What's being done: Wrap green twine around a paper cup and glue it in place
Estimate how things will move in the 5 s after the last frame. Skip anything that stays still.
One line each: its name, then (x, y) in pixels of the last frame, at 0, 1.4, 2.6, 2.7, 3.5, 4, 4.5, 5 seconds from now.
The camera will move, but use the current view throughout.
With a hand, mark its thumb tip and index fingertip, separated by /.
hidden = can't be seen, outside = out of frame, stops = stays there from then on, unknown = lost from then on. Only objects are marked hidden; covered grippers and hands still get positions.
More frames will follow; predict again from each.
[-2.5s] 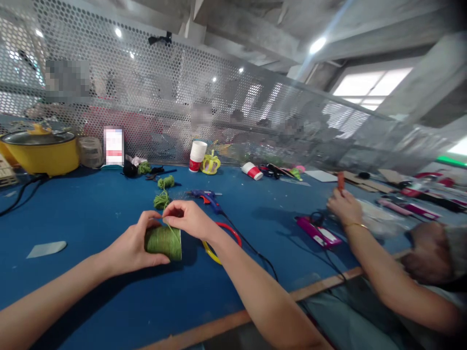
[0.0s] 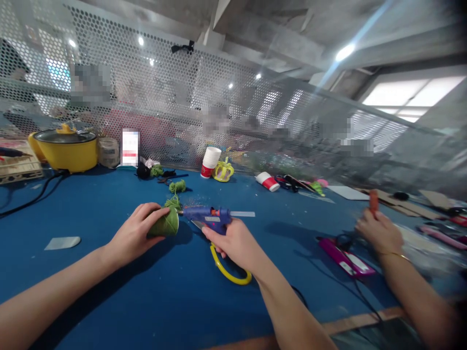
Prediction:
left hand: (163, 231)/(170, 210) (162, 229)/(169, 209) (166, 228)/(165, 205) (166, 229)/(165, 205) (166, 228)/(164, 205) (165, 227)/(162, 205) (166, 231)/(166, 207) (165, 234)/(171, 210)

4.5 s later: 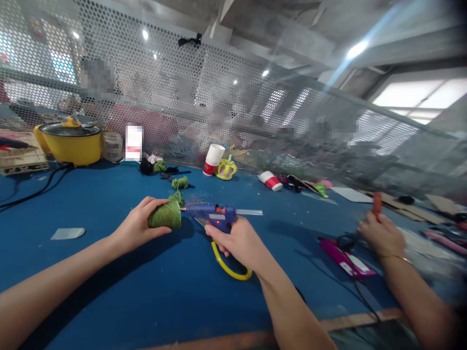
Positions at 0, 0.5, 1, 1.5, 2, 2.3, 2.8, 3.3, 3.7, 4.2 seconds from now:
paper cup wrapped in green twine: (166, 216) (168, 219) (168, 220) (167, 220) (170, 221) (169, 223) (176, 231) (175, 234) (173, 231) (173, 239)
blue hot glue gun: (215, 214) (217, 213) (216, 213) (228, 195) (234, 209) stops
left hand: (169, 226)/(169, 202) (168, 229)/(174, 205) (167, 228)/(176, 207) (165, 227)/(175, 207) (169, 233)/(178, 203) (171, 235)/(179, 204) (178, 245)/(177, 216) (176, 248)/(178, 219) (177, 243)/(173, 218) (178, 246)/(175, 226)
right hand: (207, 226)/(209, 233) (207, 226)/(209, 227) (207, 224)/(209, 227) (221, 196)/(225, 205) (179, 217)/(184, 213) (177, 218)/(180, 224) (188, 208)/(190, 203) (192, 207)/(194, 203) (193, 208)/(195, 204) (187, 206)/(189, 202)

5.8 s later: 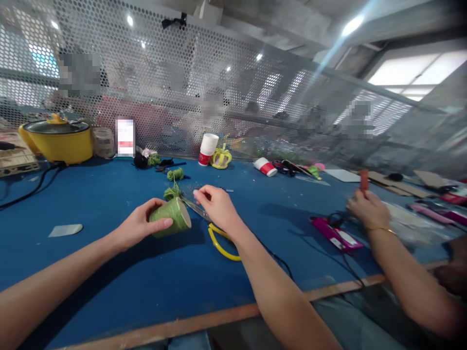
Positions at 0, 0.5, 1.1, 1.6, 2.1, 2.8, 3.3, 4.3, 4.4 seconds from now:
paper cup wrapped in green twine: (170, 218) (175, 239) (179, 251) (179, 236) (180, 234) (180, 233) (179, 232) (178, 235) (177, 236)
left hand: (173, 218)/(170, 209) (169, 216)/(173, 198) (169, 209)/(164, 223) (167, 211)/(159, 215) (166, 211)/(159, 215) (166, 213)/(160, 217) (166, 212)/(160, 217) (167, 216)/(167, 223) (167, 216)/(167, 224)
right hand: (193, 194)/(193, 200) (186, 231)/(187, 231) (190, 237)/(188, 235) (191, 225)/(189, 223) (192, 225)/(192, 223) (193, 224)/(192, 223) (192, 225)/(191, 224) (188, 225)/(184, 223) (186, 220)/(182, 222)

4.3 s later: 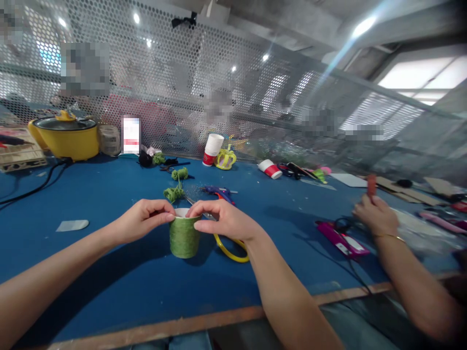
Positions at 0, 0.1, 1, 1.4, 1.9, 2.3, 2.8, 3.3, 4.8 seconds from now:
right hand: (194, 226)/(190, 223) (192, 220)/(188, 222) (191, 217)/(191, 223) (191, 216)/(192, 222) (192, 217)/(191, 222) (193, 216)/(191, 221) (193, 215)/(191, 221) (193, 215)/(191, 221) (182, 218)/(186, 223)

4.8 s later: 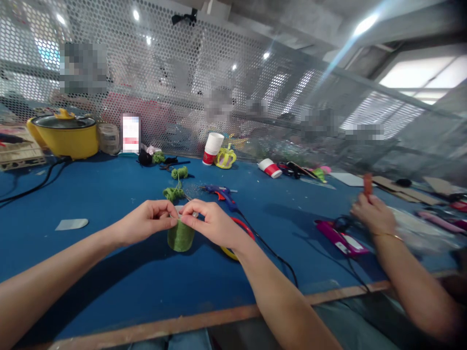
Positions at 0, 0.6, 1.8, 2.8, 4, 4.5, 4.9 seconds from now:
paper cup wrapped in green twine: (181, 234) (182, 229) (182, 227) (184, 236) (180, 197) (172, 200) (170, 204)
left hand: (180, 220)/(175, 224) (177, 216)/(174, 222) (175, 214)/(172, 219) (178, 219)/(176, 224) (175, 199)/(166, 189) (182, 203)/(174, 187) (181, 203)/(177, 194)
right hand: (182, 217)/(186, 222) (184, 212)/(186, 219) (192, 206)/(187, 209) (185, 222)/(186, 228) (196, 195)/(196, 198) (188, 201)/(186, 205) (183, 207)/(181, 209)

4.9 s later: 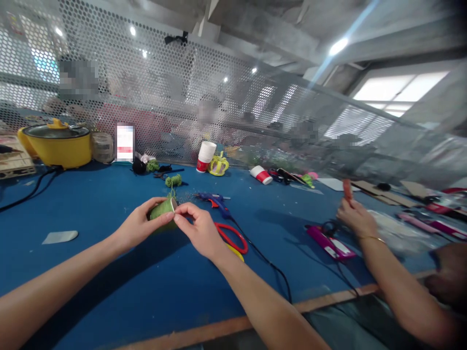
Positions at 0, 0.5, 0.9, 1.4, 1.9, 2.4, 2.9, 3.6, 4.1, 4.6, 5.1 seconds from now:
paper cup wrapped in green twine: (163, 213) (165, 218) (163, 220) (159, 216) (162, 203) (170, 210) (164, 212) (156, 209) (152, 210) stops
blue hot glue gun: (215, 200) (217, 201) (215, 193) (209, 205) (212, 194) (204, 200) (214, 196) (213, 207) (206, 214) stops
left hand: (174, 212)/(170, 202) (173, 217)/(168, 206) (173, 223)/(169, 206) (167, 212)/(162, 207) (169, 206)/(161, 193) (176, 223)/(162, 199) (165, 203)/(164, 201) (157, 198)/(159, 201) (154, 193)/(152, 203) stops
right hand: (175, 215)/(173, 217) (223, 195)/(228, 199) (215, 204)/(217, 197) (201, 216)/(203, 219) (201, 200)/(202, 202) (186, 215)/(186, 210) (199, 211)/(201, 209) (201, 217)/(202, 219) (197, 226)/(204, 234) (197, 226)/(205, 236) (198, 225)/(203, 232)

